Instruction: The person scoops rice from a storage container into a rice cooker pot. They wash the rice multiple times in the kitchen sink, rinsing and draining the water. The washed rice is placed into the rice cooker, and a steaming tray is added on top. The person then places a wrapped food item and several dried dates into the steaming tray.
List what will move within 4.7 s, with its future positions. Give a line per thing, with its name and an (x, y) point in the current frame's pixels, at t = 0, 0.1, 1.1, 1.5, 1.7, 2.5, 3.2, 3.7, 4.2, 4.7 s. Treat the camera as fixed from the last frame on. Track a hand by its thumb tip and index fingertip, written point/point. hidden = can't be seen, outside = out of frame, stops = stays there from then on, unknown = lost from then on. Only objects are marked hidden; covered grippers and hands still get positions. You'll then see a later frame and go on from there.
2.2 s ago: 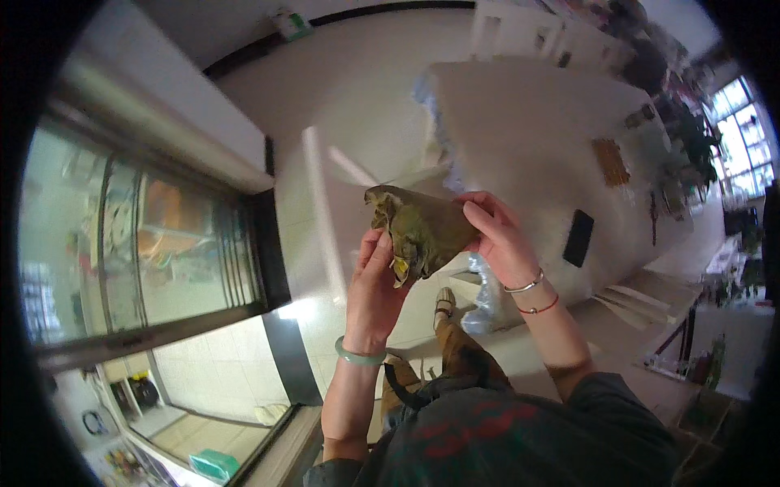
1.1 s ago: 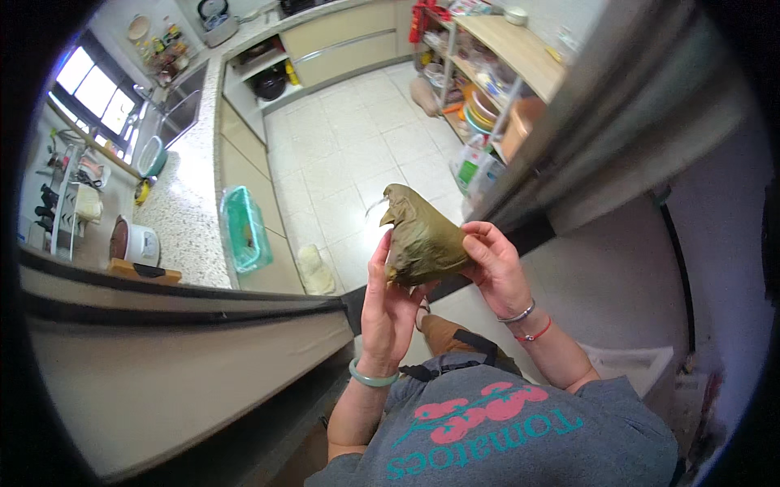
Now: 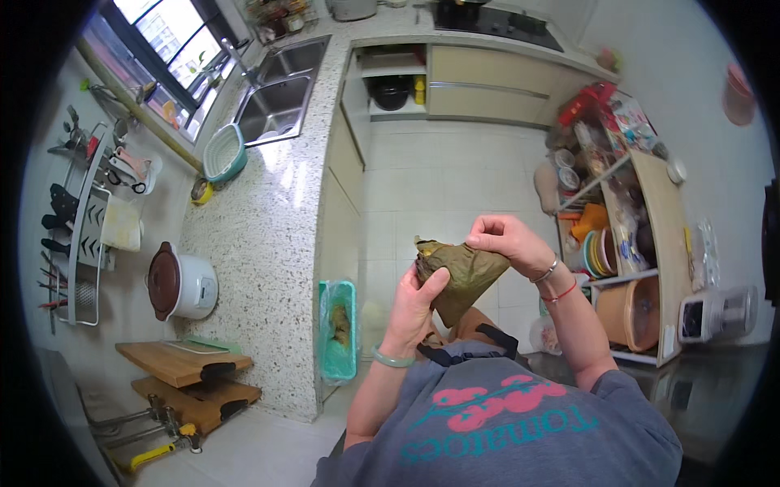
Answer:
leaf-wrapped rice dumpling: (461, 274) (451, 263) (304, 152) (270, 169) (275, 173) (279, 186) (271, 160) (271, 160) hidden hidden
white and teal colander basket: (224, 153) (224, 153) (224, 153) (224, 153) (224, 153) (211, 210) (216, 201) (216, 201) hidden hidden
left hand: (447, 273)/(447, 252) (434, 259)/(438, 242) (291, 181)/(302, 176) (270, 187)/(272, 191) (278, 183)/(278, 189) (282, 193)/(279, 200) (264, 196)/(254, 202) (345, 51)/(344, 51) (365, 7)/(365, 8) outside
right hand: (470, 239)/(474, 246) (459, 227)/(461, 234) (313, 165)/(314, 179) (264, 155)/(271, 165) (247, 155)/(261, 158) (241, 203)/(244, 207) (259, 137)/(261, 150) (355, 39)/(351, 48) (374, 3)/(370, 8) outside

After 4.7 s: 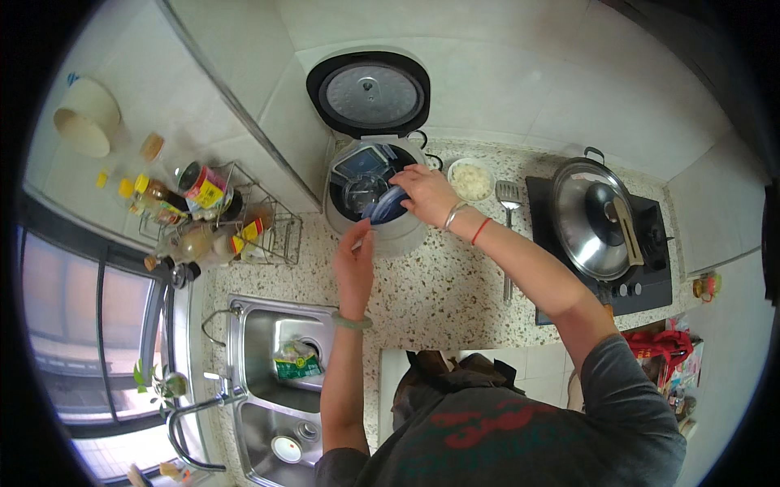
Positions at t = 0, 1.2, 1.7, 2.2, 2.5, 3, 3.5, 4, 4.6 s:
round translucent purple lid: (389, 203) (385, 174) (449, 169) (398, 220) (413, 260) (441, 289) (425, 296) (394, 299) (333, 285)
round glass container: (363, 195) (368, 189) (362, 180) (389, 226) (406, 262) (438, 292) (423, 299) (393, 302) (333, 288)
left hand: (370, 234)/(366, 223) (366, 220)/(359, 173) (371, 207)/(349, 160) (347, 243)/(381, 217) (367, 266)/(399, 247) (399, 289)/(424, 280) (393, 293)/(371, 282) (387, 305)/(366, 289) (333, 290)/(315, 279)
right hand: (405, 202)/(394, 182) (402, 153)/(395, 152) (487, 158)/(474, 154) (442, 192)/(424, 192) (452, 231)/(441, 230) (456, 275)/(448, 262) (435, 289)/(440, 272) (403, 297)/(407, 288) (348, 287)/(355, 274)

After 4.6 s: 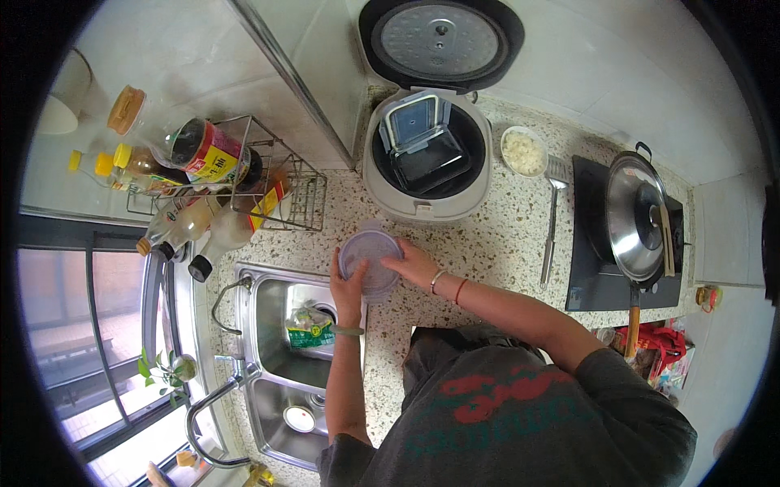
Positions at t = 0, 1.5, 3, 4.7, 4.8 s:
round translucent purple lid: (370, 262) (342, 251) stops
round glass container: (370, 267) (342, 254) stops
rectangular blue-rimmed lid: (413, 122) (413, 122) (401, 110) (617, 426) (619, 428)
rectangular glass container: (430, 163) (415, 163) (509, 182) (620, 437) (622, 439)
left hand: (364, 262)/(342, 248) (336, 259)/(314, 250) (376, 149)/(368, 141) (599, 395)/(601, 377) (600, 397)/(602, 378)
right hand: (383, 261)/(388, 244) (431, 185)/(415, 153) (532, 168)/(487, 164) (605, 416)/(597, 397) (608, 423)/(601, 401)

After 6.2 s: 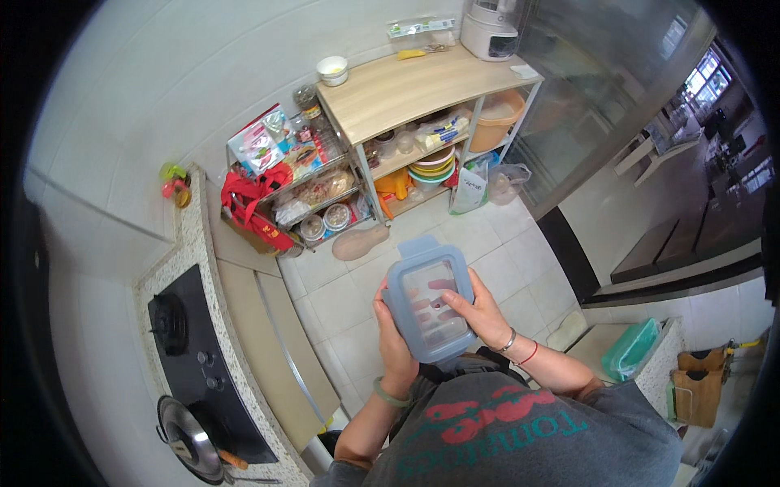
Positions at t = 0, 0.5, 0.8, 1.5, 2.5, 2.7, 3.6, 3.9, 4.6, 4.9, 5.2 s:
rectangular blue-rimmed lid: (431, 302) (418, 179) (390, 133) (385, 119) (364, 107) stops
rectangular glass container: (433, 307) (419, 186) (392, 139) (388, 123) (366, 111) stops
left hand: (373, 303)/(392, 281) (368, 163)/(389, 156) (353, 131)/(366, 132) (361, 126)/(356, 130) (328, 462)/(309, 441) outside outside outside outside outside outside
right hand: (444, 293)/(444, 268) (421, 160)/(425, 158) (390, 114)/(396, 125) (379, 102)/(388, 114) (270, 368)/(281, 392) (272, 448)/(288, 464) outside outside outside outside outside

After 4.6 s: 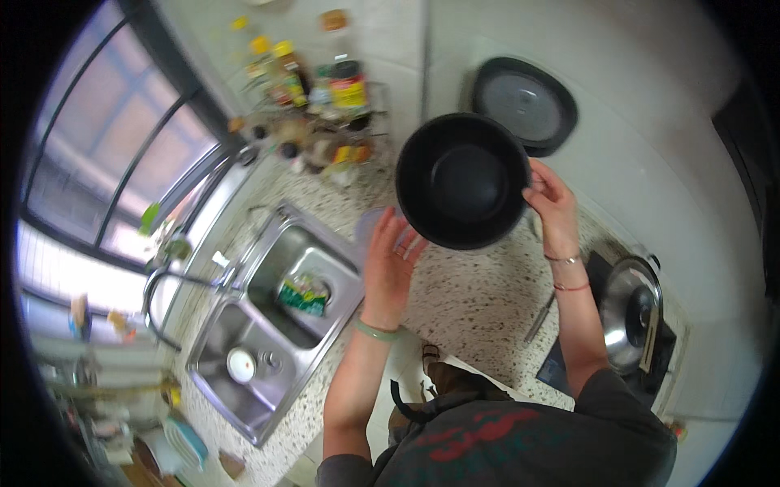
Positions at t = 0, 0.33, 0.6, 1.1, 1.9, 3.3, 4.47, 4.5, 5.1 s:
black rice cooker inner pot: (463, 181) (319, 356) (276, 462) outside outside outside outside outside outside
left hand: (391, 224)/(395, 209) (321, 376)/(325, 358) (307, 472)/(303, 458) outside outside outside outside outside outside
right hand: (523, 194)/(525, 163) (373, 320)/(353, 291) (283, 426)/(262, 409) outside outside outside outside outside outside

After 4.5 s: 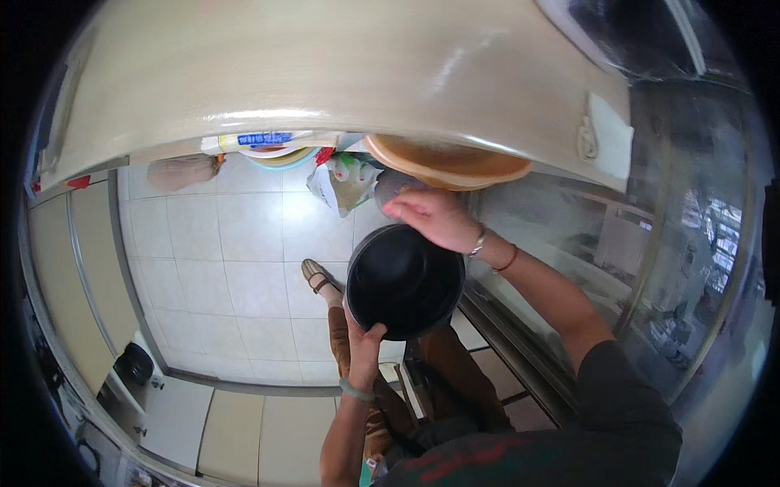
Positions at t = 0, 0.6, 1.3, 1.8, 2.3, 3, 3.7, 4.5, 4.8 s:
black rice cooker inner pot: (406, 281) (357, 300) (348, 297) (341, 298) (371, 265) (377, 251) stops
left hand: (384, 330)/(358, 290) (345, 337)/(330, 316) (340, 337)/(325, 313) (334, 342)/(319, 318) (350, 319)/(333, 285) (359, 311)/(341, 280) stops
right hand: (394, 203)/(389, 205) (343, 187)/(347, 178) (351, 183)/(344, 170) (360, 193)/(366, 171) (470, 128)/(473, 113) (450, 107)/(454, 95) (462, 109)/(448, 103) (468, 112)/(471, 102) (485, 116)/(469, 112)

